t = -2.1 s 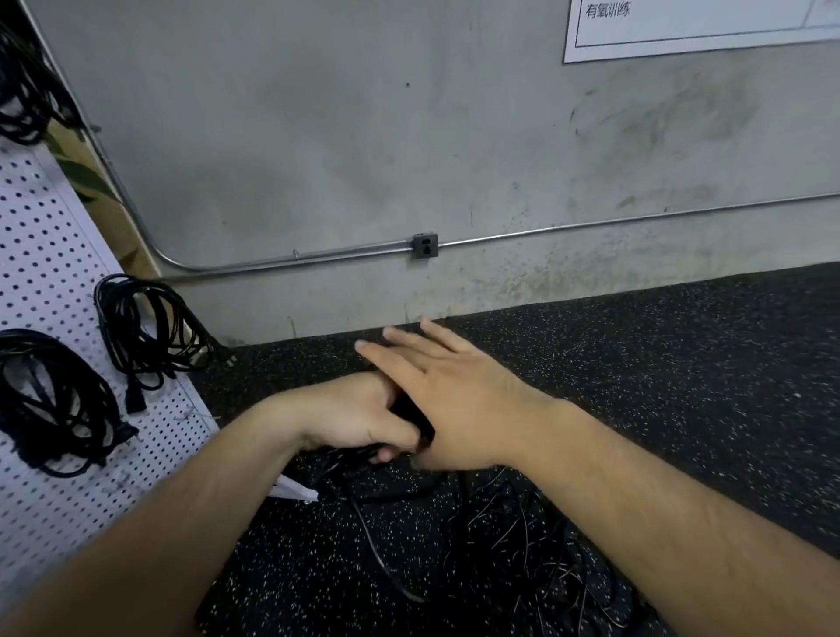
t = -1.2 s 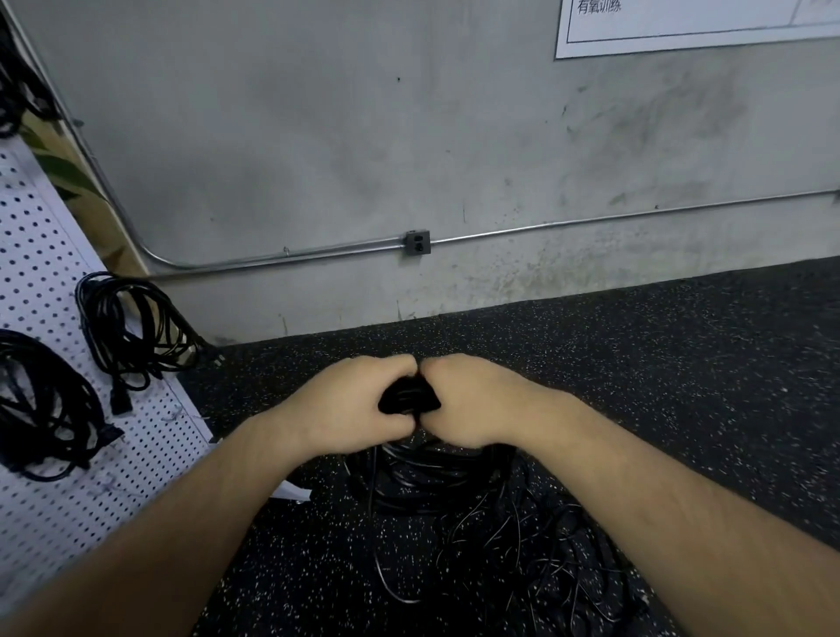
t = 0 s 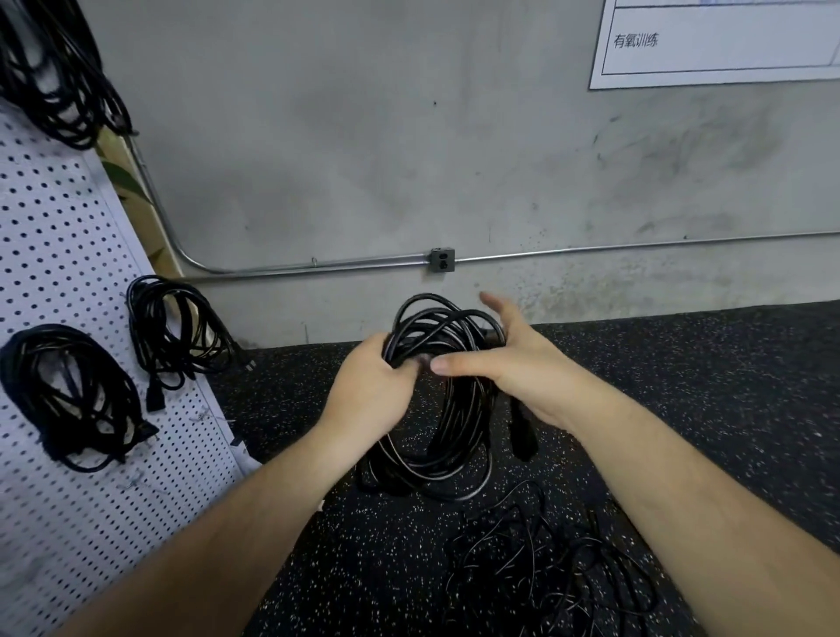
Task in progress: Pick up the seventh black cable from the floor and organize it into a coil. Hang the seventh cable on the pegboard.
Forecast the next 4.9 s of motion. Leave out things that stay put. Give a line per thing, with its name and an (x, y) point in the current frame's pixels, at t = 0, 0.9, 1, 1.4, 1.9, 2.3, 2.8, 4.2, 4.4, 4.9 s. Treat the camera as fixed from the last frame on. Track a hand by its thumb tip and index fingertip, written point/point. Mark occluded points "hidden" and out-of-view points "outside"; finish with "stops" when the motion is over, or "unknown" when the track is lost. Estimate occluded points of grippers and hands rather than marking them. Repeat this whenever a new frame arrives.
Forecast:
black power cable: (440, 394) (373, 409) (359, 409) (295, 421) (175, 509) (71, 636) (27, 593) (34, 611) stops
left hand: (418, 351)/(423, 345) (368, 359)/(367, 347) (349, 361)/(351, 347) (277, 384)/(276, 372) (160, 485)/(147, 482) (68, 616)/(71, 612) outside outside stops
right hand: (427, 368)/(470, 291) (366, 387)/(377, 387) (351, 376)/(365, 378) (284, 376)/(302, 382) (172, 502)/(206, 458) (67, 600)/(84, 604) (48, 563)/(49, 548) (59, 599)/(56, 569) (57, 591)/(61, 562) (64, 598)/(49, 584)

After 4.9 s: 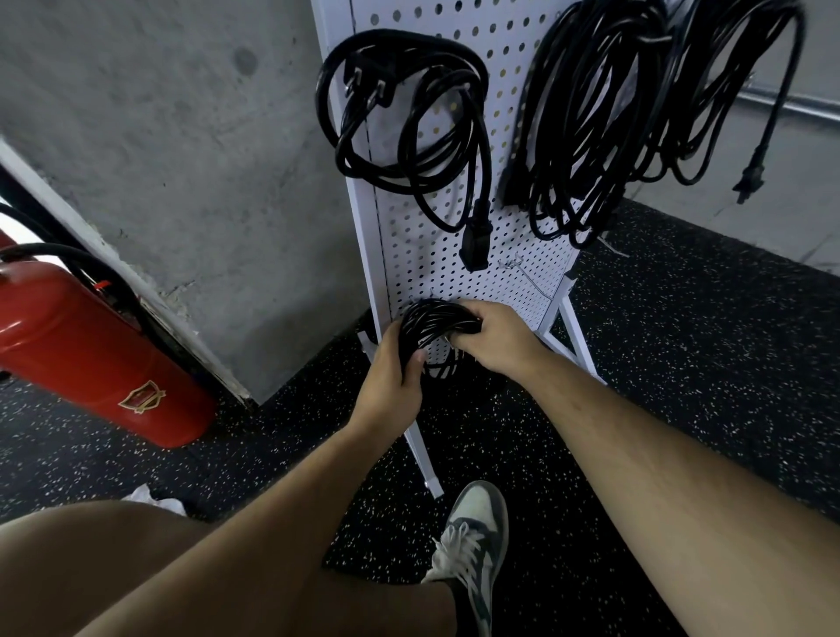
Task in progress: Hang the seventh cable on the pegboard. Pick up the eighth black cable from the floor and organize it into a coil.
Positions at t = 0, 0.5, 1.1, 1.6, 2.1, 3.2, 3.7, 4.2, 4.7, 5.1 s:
black power cable: (437, 335) (435, 336) (437, 341) (438, 344) (436, 358) hidden hidden hidden hidden hidden
left hand: (421, 348)/(410, 315) (415, 345)/(403, 313) (418, 351)/(400, 312) (425, 365)/(386, 323) (512, 414)/(505, 395) outside outside outside unknown
right hand: (447, 338)/(439, 318) (449, 341)/(443, 339) (439, 358)/(442, 319) (474, 363)/(480, 299) (532, 412)/(525, 393) outside outside outside outside outside

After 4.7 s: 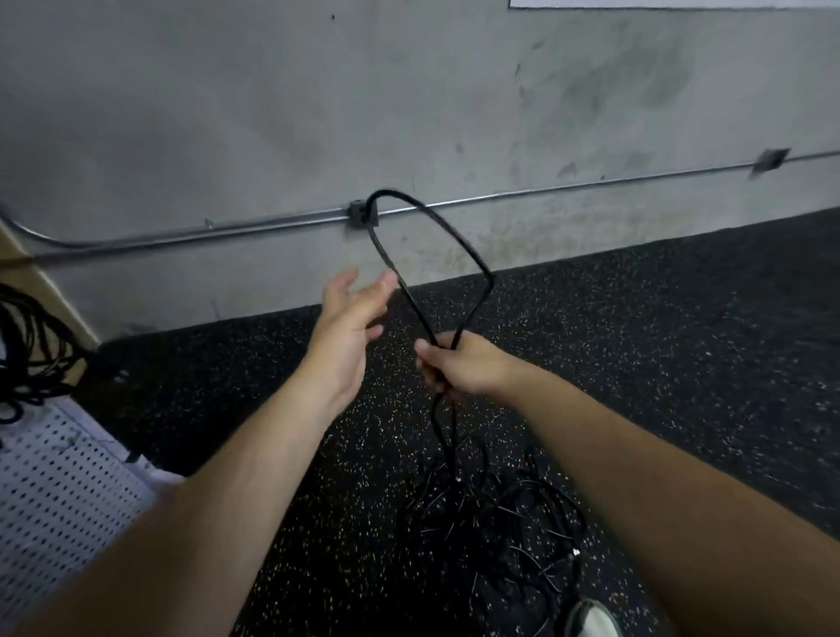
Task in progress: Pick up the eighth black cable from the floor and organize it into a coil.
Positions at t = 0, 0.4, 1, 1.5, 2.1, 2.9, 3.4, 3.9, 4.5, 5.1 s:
black power cable: (436, 296) (452, 264) (443, 319) (410, 311) (427, 315) (346, 366) (400, 368) (427, 336) (414, 352) (414, 316)
left hand: (397, 274)/(369, 268) (434, 315)/(441, 318) (455, 352)/(459, 365) (395, 271)/(403, 281) (454, 349)/(440, 332) (328, 262)/(342, 287) (350, 347)/(352, 357) (432, 404)/(429, 372) (423, 276)/(429, 310) (396, 293)/(403, 322)
right hand: (416, 342)/(420, 371) (427, 320)/(423, 309) (446, 209)/(434, 237) (393, 323)/(390, 349) (444, 223)/(446, 236) (372, 455)/(388, 470) (449, 344)/(458, 362) (442, 328)/(434, 353) (381, 409)/(383, 408) (390, 428)/(378, 408)

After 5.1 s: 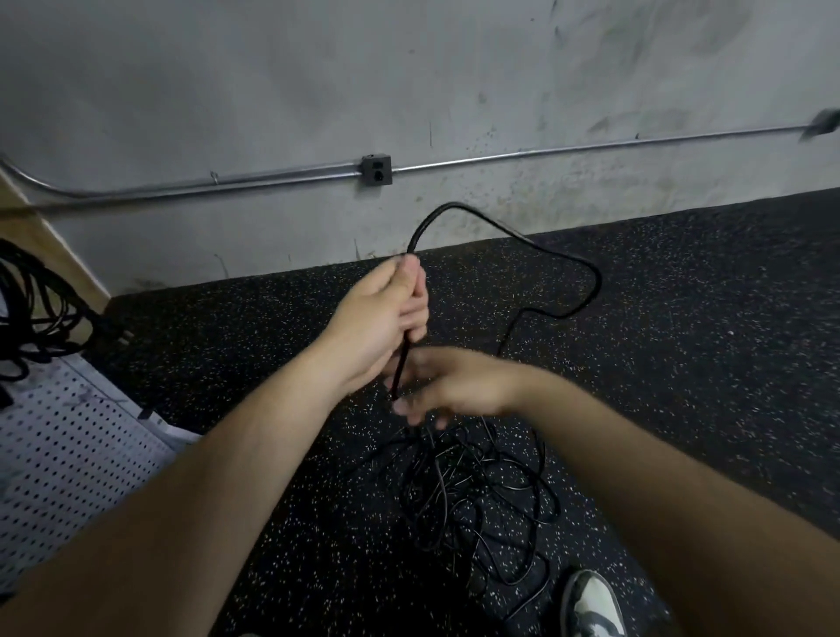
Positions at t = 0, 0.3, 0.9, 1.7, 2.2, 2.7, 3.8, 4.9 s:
black power cable: (433, 289) (427, 290) (422, 301) (450, 232) (394, 289) (442, 266) (425, 301) (291, 289)
left hand: (414, 262)/(422, 295) (417, 272)/(442, 289) (400, 239)/(428, 256) (419, 295)/(436, 300) (389, 238)/(401, 232) (424, 341)/(430, 366) (356, 312)/(373, 324) (208, 184)/(229, 152)
right hand: (403, 405)/(390, 383) (423, 281)/(413, 304) (402, 365)/(392, 365) (446, 315)/(440, 257) (352, 406)/(370, 372) (485, 211)/(464, 223) (512, 281)/(502, 285) (384, 405)/(391, 408)

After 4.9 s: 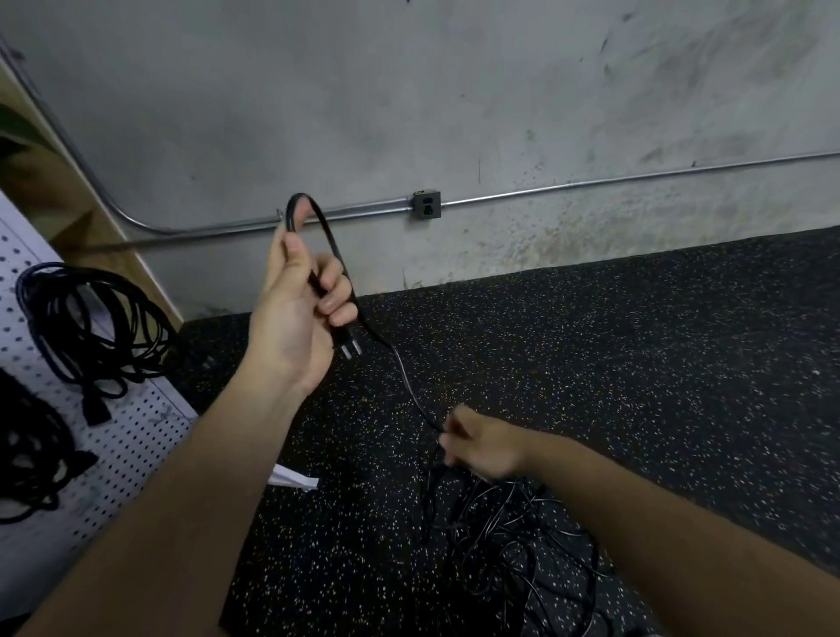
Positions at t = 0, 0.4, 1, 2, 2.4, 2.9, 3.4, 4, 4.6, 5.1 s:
black power cable: (361, 322) (391, 366) (456, 317) (417, 306) (429, 329) (457, 345) (450, 346) (372, 341) (446, 368) (422, 357)
left hand: (300, 230)/(317, 201) (404, 289)/(400, 233) (431, 268)/(428, 319) (393, 276)/(383, 314) (410, 276)/(390, 313) (403, 271)/(448, 309) (403, 266)/(403, 295) (365, 255)/(394, 282) (449, 302)/(454, 340) (406, 272)/(411, 304)
right hand: (441, 437)/(447, 441) (449, 428)/(472, 445) (503, 348)/(515, 371) (505, 304)/(475, 318) (489, 290)/(477, 255) (497, 287)/(469, 283) (479, 313)/(470, 342) (446, 445)/(456, 449) (475, 344)/(488, 357) (478, 348)/(480, 359)

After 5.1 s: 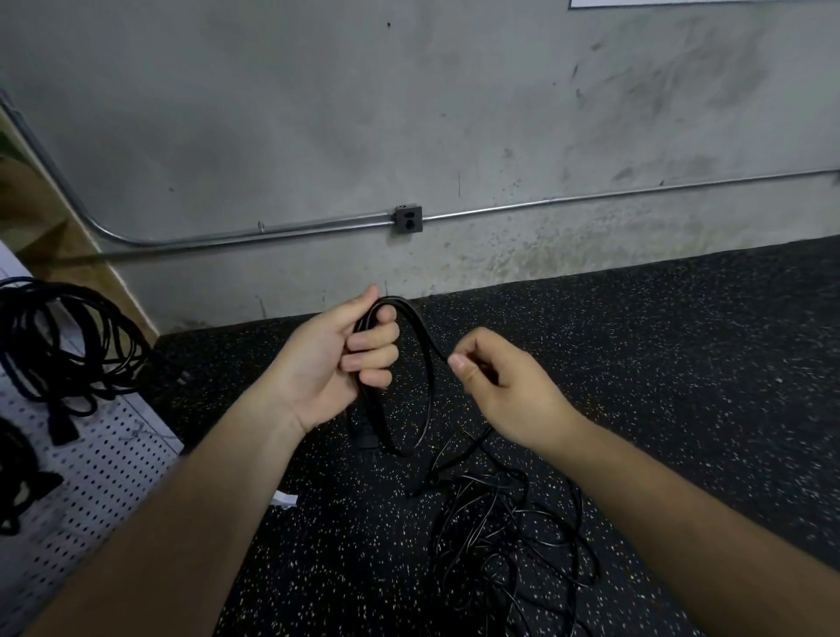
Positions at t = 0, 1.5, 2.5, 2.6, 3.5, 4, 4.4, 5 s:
black power cable: (398, 370) (411, 376) (443, 421) (439, 422) (389, 376) (361, 325) (323, 318) (437, 395)
left hand: (382, 288)/(386, 319) (436, 342)/(425, 387) (413, 317)/(427, 388) (403, 316)/(421, 385) (343, 289)/(323, 323) (281, 240)/(293, 279) (286, 265)/(305, 284) (444, 315)/(441, 377)
right hand: (453, 361)/(455, 371) (420, 380)/(453, 365) (438, 350)/(432, 345) (434, 353)/(431, 347) (413, 362)/(418, 393) (453, 465)/(454, 466) (459, 429)/(463, 428) (429, 363)/(469, 331)

